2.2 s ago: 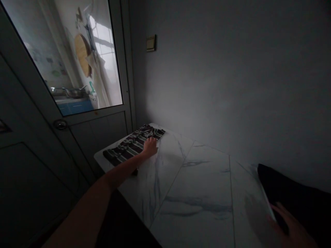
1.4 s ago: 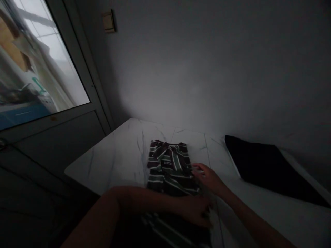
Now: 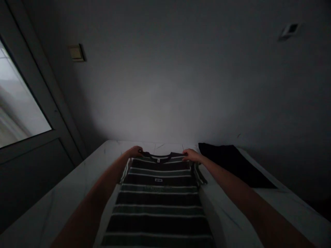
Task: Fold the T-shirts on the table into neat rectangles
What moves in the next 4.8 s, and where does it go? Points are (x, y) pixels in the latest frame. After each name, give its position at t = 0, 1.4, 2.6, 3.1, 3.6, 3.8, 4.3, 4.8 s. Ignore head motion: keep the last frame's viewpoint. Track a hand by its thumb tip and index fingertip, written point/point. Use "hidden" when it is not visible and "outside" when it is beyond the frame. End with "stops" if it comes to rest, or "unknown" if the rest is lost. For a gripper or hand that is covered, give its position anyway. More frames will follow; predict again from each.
brown and green striped T-shirt: (158, 201) (161, 180) (163, 192) (164, 193) (165, 194) (165, 193) (164, 197) (163, 193)
left hand: (142, 156)/(142, 153) (121, 93)/(124, 100) (149, 150)/(151, 147) (160, 164)/(161, 157) (152, 212)/(161, 196) outside/(153, 247) (159, 163)/(160, 161) (158, 156)/(156, 150)
right hand: (183, 159)/(184, 157) (218, 111)/(220, 116) (183, 154)/(184, 151) (199, 155)/(198, 154) (185, 229)/(172, 206) outside (162, 161)/(161, 159) (168, 158)/(170, 152)

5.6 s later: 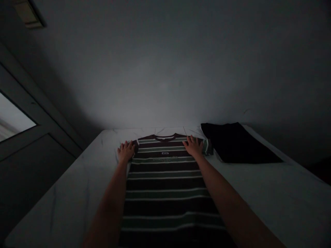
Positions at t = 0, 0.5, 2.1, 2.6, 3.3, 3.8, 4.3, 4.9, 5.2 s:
brown and green striped T-shirt: (165, 179) (170, 179) (170, 184) (167, 182) (179, 183) (178, 183) (179, 179) (175, 182) (178, 183)
left hand: (135, 147)/(133, 141) (162, 149)/(161, 142) (124, 207)/(120, 199) (126, 215)/(127, 209) (166, 238)/(167, 225) (159, 143)/(159, 139) (153, 142)/(150, 137) (186, 140)/(191, 139) (209, 142)/(220, 143)
right hand: (184, 142)/(187, 137) (174, 150)/(176, 143) (137, 146)/(134, 143) (137, 142)/(135, 142) (166, 133)/(166, 137) (171, 143)/(174, 136) (147, 218)/(141, 195) (214, 206)/(212, 198) (220, 215)/(225, 210)

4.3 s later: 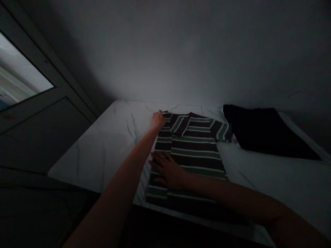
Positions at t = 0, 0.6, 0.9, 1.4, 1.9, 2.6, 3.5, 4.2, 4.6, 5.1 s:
brown and green striped T-shirt: (187, 155) (182, 157) (185, 158) (187, 158) (185, 158) (177, 153) (177, 156) (178, 146) stops
left hand: (164, 117)/(161, 112) (202, 119)/(207, 119) (229, 125)/(241, 128) (225, 128)/(235, 133) (217, 125)/(220, 129) (175, 118)/(180, 118) (175, 127)/(178, 127) (178, 141)/(179, 133) (167, 174)/(173, 158) (188, 195)/(188, 181)
right hand: (153, 180)/(149, 162) (219, 184)/(219, 176) (223, 192)/(229, 188) (211, 168)/(217, 164) (221, 179)/(222, 177) (196, 200)/(180, 182) (192, 132)/(190, 132) (186, 117)/(188, 111) (183, 168)/(180, 151) (190, 141)/(183, 136)

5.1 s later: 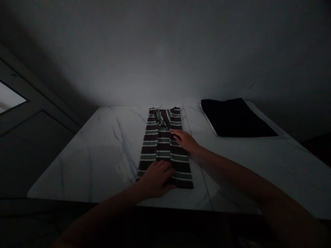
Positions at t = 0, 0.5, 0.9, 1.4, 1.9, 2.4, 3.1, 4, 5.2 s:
left hand: (174, 186)/(174, 173) (176, 177)/(177, 177) (182, 190)/(182, 191) (183, 185)/(180, 182) (173, 152)/(170, 149) (172, 150)/(171, 151) (171, 149)/(169, 148) (172, 135)/(176, 132) (139, 188)/(148, 181)
right hand: (173, 137)/(168, 134) (169, 126)/(166, 121) (169, 125)/(167, 119) (172, 135)/(170, 136) (173, 133)/(170, 135) (173, 132)/(171, 134) (170, 133)/(168, 133) (169, 145)/(169, 133) (174, 168)/(167, 154)

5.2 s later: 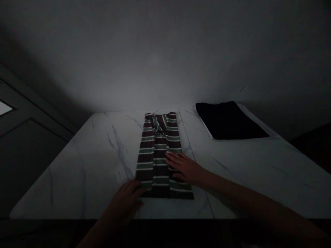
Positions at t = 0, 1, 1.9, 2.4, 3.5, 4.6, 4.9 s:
left hand: (137, 199)/(146, 191) (136, 186)/(146, 183) (144, 141)/(144, 139) (145, 132)/(144, 126) (134, 149)/(133, 143) (144, 131)/(139, 129) (162, 141)/(159, 130)
right hand: (173, 175)/(165, 160) (187, 203)/(173, 183) (185, 130)/(183, 133) (178, 126)/(180, 123) (201, 132)/(195, 133) (176, 124)/(176, 123) (164, 139)/(167, 128)

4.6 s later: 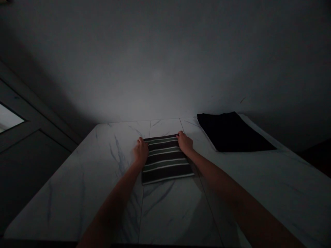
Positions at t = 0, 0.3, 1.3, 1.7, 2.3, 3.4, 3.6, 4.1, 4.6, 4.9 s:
brown and green striped T-shirt: (165, 158) (166, 157) (167, 157) (167, 157) (165, 157) (161, 158) (168, 153) (225, 130) (222, 131) (221, 130)
left hand: (146, 143)/(142, 140) (164, 153)/(161, 142) (173, 165)/(173, 152) (172, 165)/(172, 152) (152, 159)/(149, 148) (151, 149)/(150, 146) unknown
right hand: (178, 136)/(179, 135) (167, 151)/(170, 140) (176, 135)/(178, 134) (177, 136)/(178, 133) (176, 154)/(178, 144) (175, 147)/(177, 148) (185, 140)/(184, 140) (242, 120)/(240, 120) (241, 122)/(240, 121) (227, 117)/(225, 111)

